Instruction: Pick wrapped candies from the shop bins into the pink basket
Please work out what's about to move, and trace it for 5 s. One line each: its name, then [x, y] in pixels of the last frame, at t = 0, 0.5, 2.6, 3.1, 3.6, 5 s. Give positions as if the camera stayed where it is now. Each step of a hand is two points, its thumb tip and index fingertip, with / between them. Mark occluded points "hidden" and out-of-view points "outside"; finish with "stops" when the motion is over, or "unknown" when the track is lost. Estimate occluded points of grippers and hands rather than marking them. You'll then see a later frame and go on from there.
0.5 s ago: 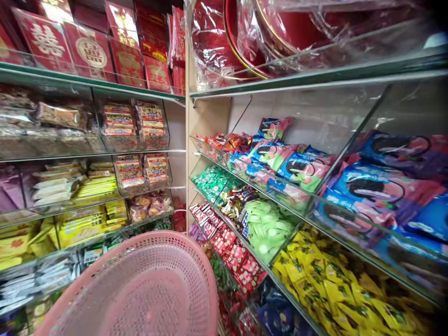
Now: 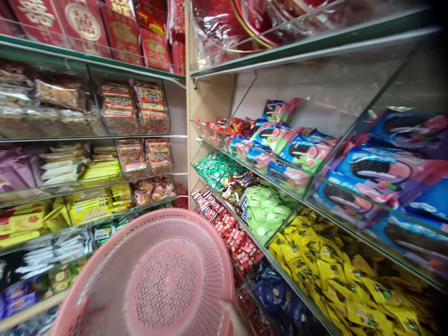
pink plastic basket: [158, 280] [159, 304] hidden outside outside outside
right hand: [225, 299]/[224, 289] [216, 314]/[213, 296] unknown

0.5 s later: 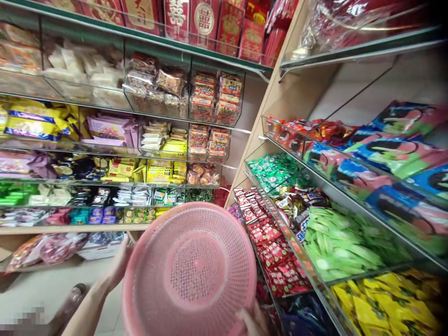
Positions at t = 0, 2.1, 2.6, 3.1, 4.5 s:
pink plastic basket: [192, 269] hidden outside outside outside

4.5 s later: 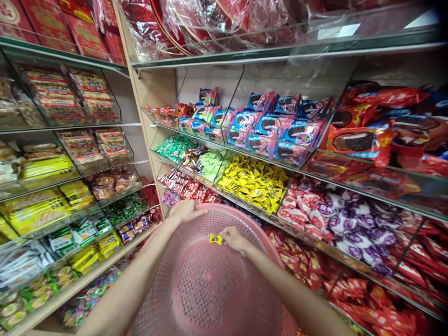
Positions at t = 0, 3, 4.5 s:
pink plastic basket: [209, 278] [211, 288] [209, 268]
yellow wrapped candy: [216, 239] [210, 247] [208, 244]
yellow wrapped candy: hidden [219, 235] [216, 245]
left hand: [207, 211]/[195, 211] [201, 220]/[188, 219] [200, 216]/[189, 215]
right hand: [222, 233]/[222, 240] [224, 238]/[217, 227] [258, 189]/[255, 191]

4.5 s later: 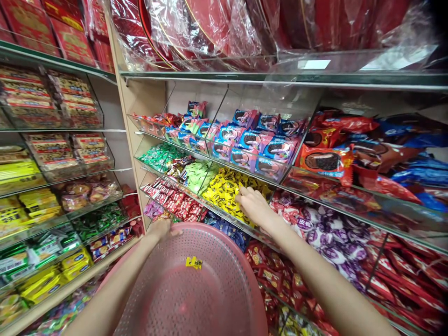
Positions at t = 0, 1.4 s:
pink plastic basket: [188, 291] [185, 301]
right hand: [241, 203]/[238, 205] [195, 266]/[198, 263]

